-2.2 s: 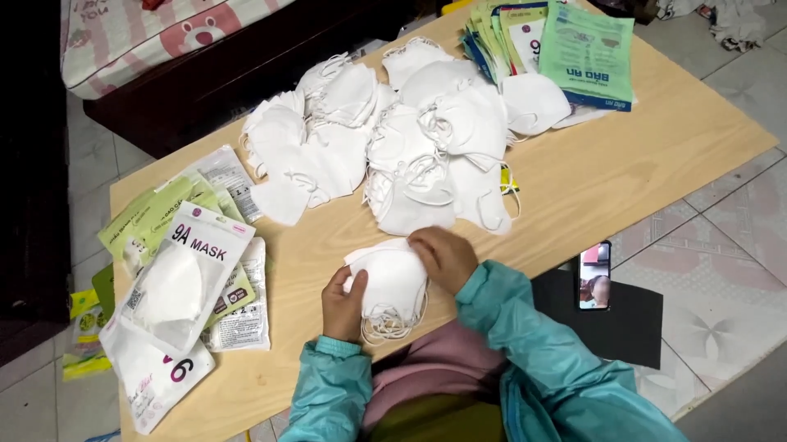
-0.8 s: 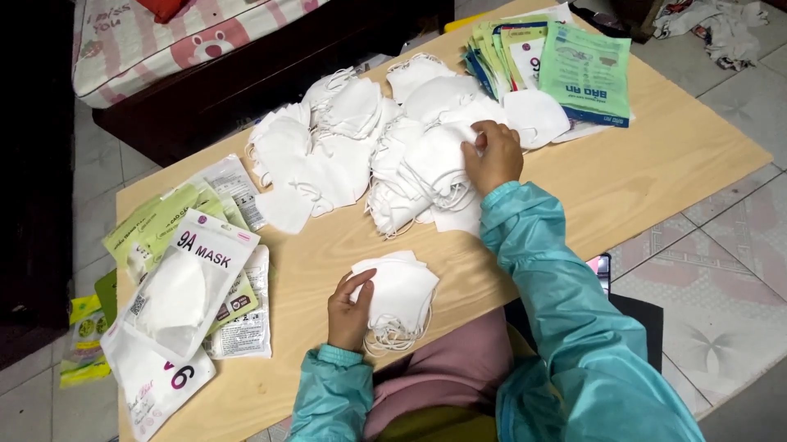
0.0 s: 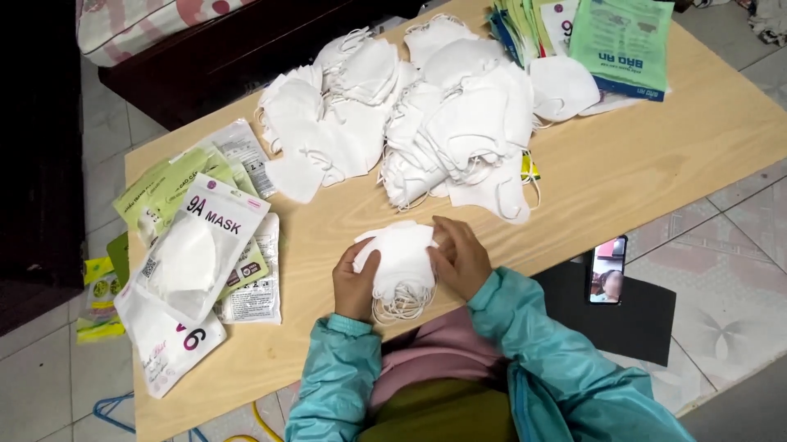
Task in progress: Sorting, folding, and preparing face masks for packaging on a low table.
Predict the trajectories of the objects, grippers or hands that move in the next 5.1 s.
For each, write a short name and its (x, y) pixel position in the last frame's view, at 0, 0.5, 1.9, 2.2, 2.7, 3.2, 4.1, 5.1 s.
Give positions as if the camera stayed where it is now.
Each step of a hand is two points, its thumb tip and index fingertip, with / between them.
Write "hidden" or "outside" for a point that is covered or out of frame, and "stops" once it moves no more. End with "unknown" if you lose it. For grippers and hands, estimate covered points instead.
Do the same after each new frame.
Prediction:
left hand: (375, 252)/(369, 240) (357, 279)/(387, 249) (424, 287)/(367, 217) (414, 274)/(391, 228) (379, 239)/(383, 232) (381, 239)/(388, 233) stops
right hand: (430, 252)/(435, 219) (431, 263)/(428, 244) (418, 276)/(418, 251) (414, 278)/(414, 252) (441, 251)/(431, 237) (435, 253)/(433, 226) (424, 266)/(423, 240) (433, 255)/(425, 233)

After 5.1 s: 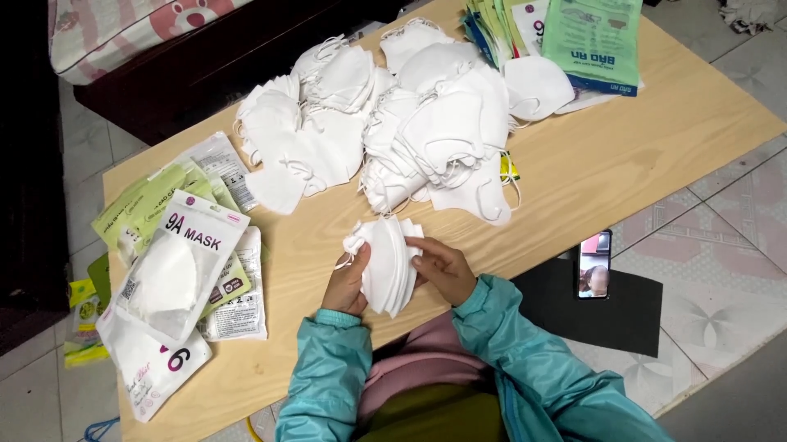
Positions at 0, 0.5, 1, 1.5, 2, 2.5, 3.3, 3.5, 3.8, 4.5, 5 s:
stack of white face masks: (386, 263) (385, 262) (387, 262) (389, 262) (388, 260) (389, 259) (375, 246) (376, 245) (376, 244) (369, 250) (347, 284)
white folded face mask: hidden hidden hidden hidden hidden hidden (437, 134) (435, 136) (430, 145) (419, 190) (419, 190)
left hand: (365, 245)/(373, 241) (363, 245)/(372, 240) (363, 246)/(371, 242) (368, 247)/(373, 242) (364, 245)/(371, 241) (366, 244)/(373, 238) (366, 258)/(354, 240) (367, 259)/(354, 239) (367, 259)/(355, 239) (365, 266)/(347, 247) (338, 314)/(342, 270)
right hand: (415, 259)/(406, 237) (412, 270)/(409, 239) (416, 264)/(412, 236) (419, 257)/(413, 234) (404, 272)/(401, 238) (415, 258)/(407, 236) (447, 130)/(448, 97) (446, 128)/(451, 99) (447, 125)/(451, 113) (386, 247)/(393, 235) (394, 260)/(387, 234)

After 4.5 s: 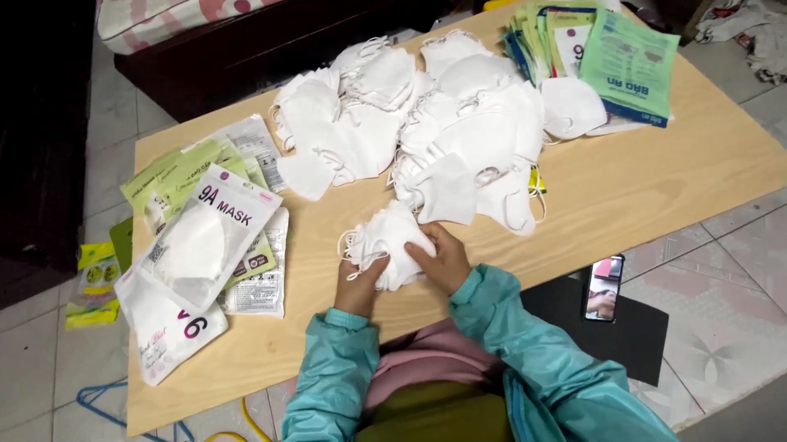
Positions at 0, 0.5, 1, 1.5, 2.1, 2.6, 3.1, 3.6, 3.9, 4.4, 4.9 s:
stack of white face masks: (391, 244) (373, 272) (390, 279) (395, 272) (401, 268) (386, 242) (385, 247) (370, 252) (275, 275) (363, 265) (491, 240)
green Bao An 9A mask pouch: (627, 68) (627, 68) (627, 68) (627, 68) (627, 68) (627, 68) (638, 52) outside (443, 135) (395, 232) (375, 255)
left hand: (386, 259)/(369, 240) (361, 300)/(369, 258) (401, 315)/(369, 252) (401, 293)/(371, 255) (401, 287)/(392, 266) (394, 259)/(386, 254) (392, 265)/(384, 258) (378, 269)/(369, 261) (304, 295)/(287, 277) (372, 283)/(360, 264) (426, 268)/(403, 244)
right hand: (410, 243)/(417, 233) (414, 257)/(410, 231) (407, 290)/(404, 261) (403, 289)/(406, 241) (407, 285)/(412, 245) (629, 149)/(623, 139) (635, 101)/(632, 90) (663, 37)/(665, 27) (467, 185)/(464, 179) (439, 290)/(431, 254) (491, 247)/(500, 231)

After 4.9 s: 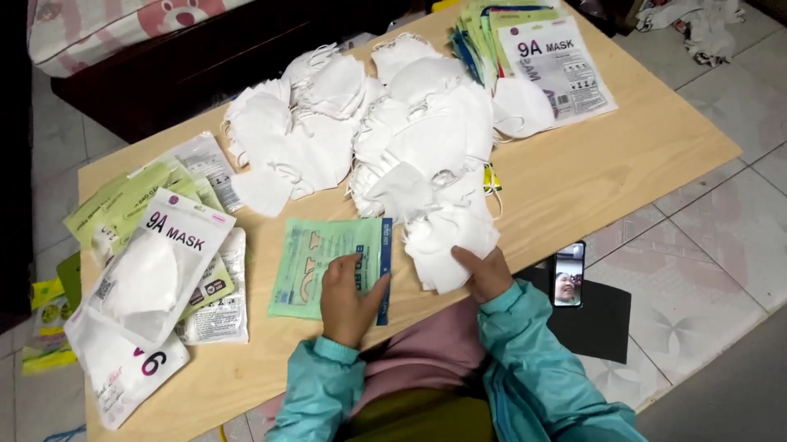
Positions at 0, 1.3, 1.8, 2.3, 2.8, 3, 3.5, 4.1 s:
stack of white face masks: (450, 242) (378, 267) (384, 274) (384, 284) (382, 286) hidden hidden hidden
green Bao An 9A mask pouch: (332, 269) (316, 268) (306, 269) (339, 260) (340, 257) (356, 255) (370, 293) (153, 262)
left hand: (386, 277)/(361, 254) (352, 270)/(351, 259) (362, 270)/(351, 257) (373, 274)/(370, 251) (367, 270)/(365, 249) (391, 284)/(389, 259) (317, 288)/(272, 264) (163, 301)/(141, 297)
right hand: (450, 250)/(459, 232) (393, 267)/(396, 243) (396, 270)/(397, 245) (380, 279)/(379, 254) (377, 278)/(375, 258) (377, 278)/(374, 258) (380, 293)/(372, 276) (421, 246)/(414, 235)

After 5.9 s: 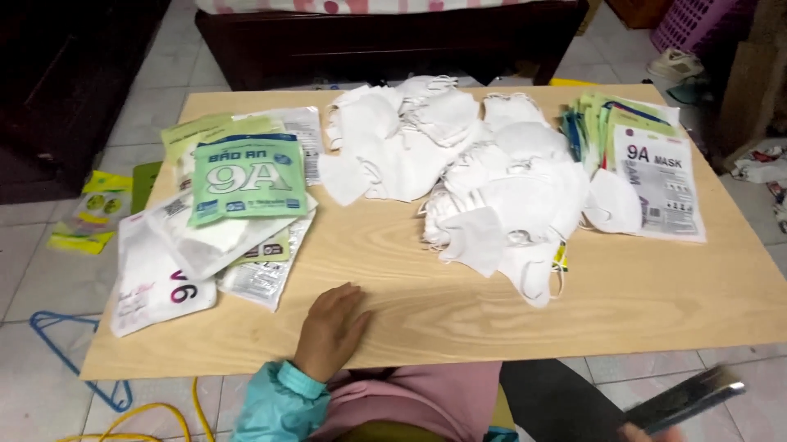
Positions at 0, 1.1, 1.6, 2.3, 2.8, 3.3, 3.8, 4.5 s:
black smartphone: hidden (305, 202) (307, 204) (335, 189) (366, 192) (379, 189) stops
white folded face mask: (473, 239) (473, 239) (473, 239) (473, 239) (473, 239) (494, 235) (498, 243) (514, 227)
left hand: (368, 317)/(363, 294) (373, 316)/(372, 303) (301, 270)/(295, 258) (292, 185)/(290, 174) (335, 193)/(317, 174) (353, 188)/(325, 164) (357, 193)/(320, 163) (357, 193)/(322, 163)

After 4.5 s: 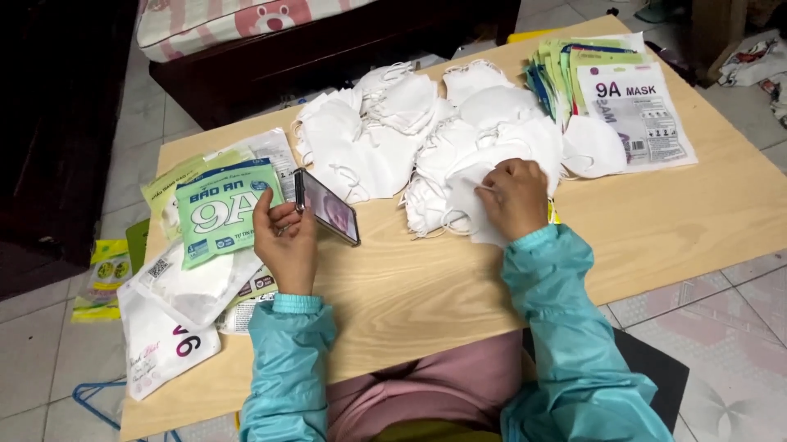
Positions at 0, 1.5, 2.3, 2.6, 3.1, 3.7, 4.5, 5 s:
black smartphone: (327, 206) (485, 228) (602, 337) (601, 325) (603, 322) (617, 325) stops
white folded face mask: (477, 200) (436, 273) (436, 273) (436, 273) (436, 273) (436, 273) (392, 285) (385, 283)
white folded face mask: hidden (421, 242) (421, 242) (421, 242) (421, 242) (421, 242) (431, 257) (442, 264)
left hand: (309, 210)/(266, 190) (394, 257)/(367, 213) (442, 303)/(436, 276) (438, 301)/(432, 280) (438, 300)/(430, 278) (442, 307)/(429, 279) (373, 285)/(361, 265) (357, 277)/(364, 269)
right hand: (483, 191)/(486, 184) (515, 236)/(519, 223) (627, 342)/(630, 334) (625, 323)/(628, 314) (609, 325)/(618, 313) (490, 291)/(499, 270) (444, 253)/(458, 224) (466, 247)/(469, 233)

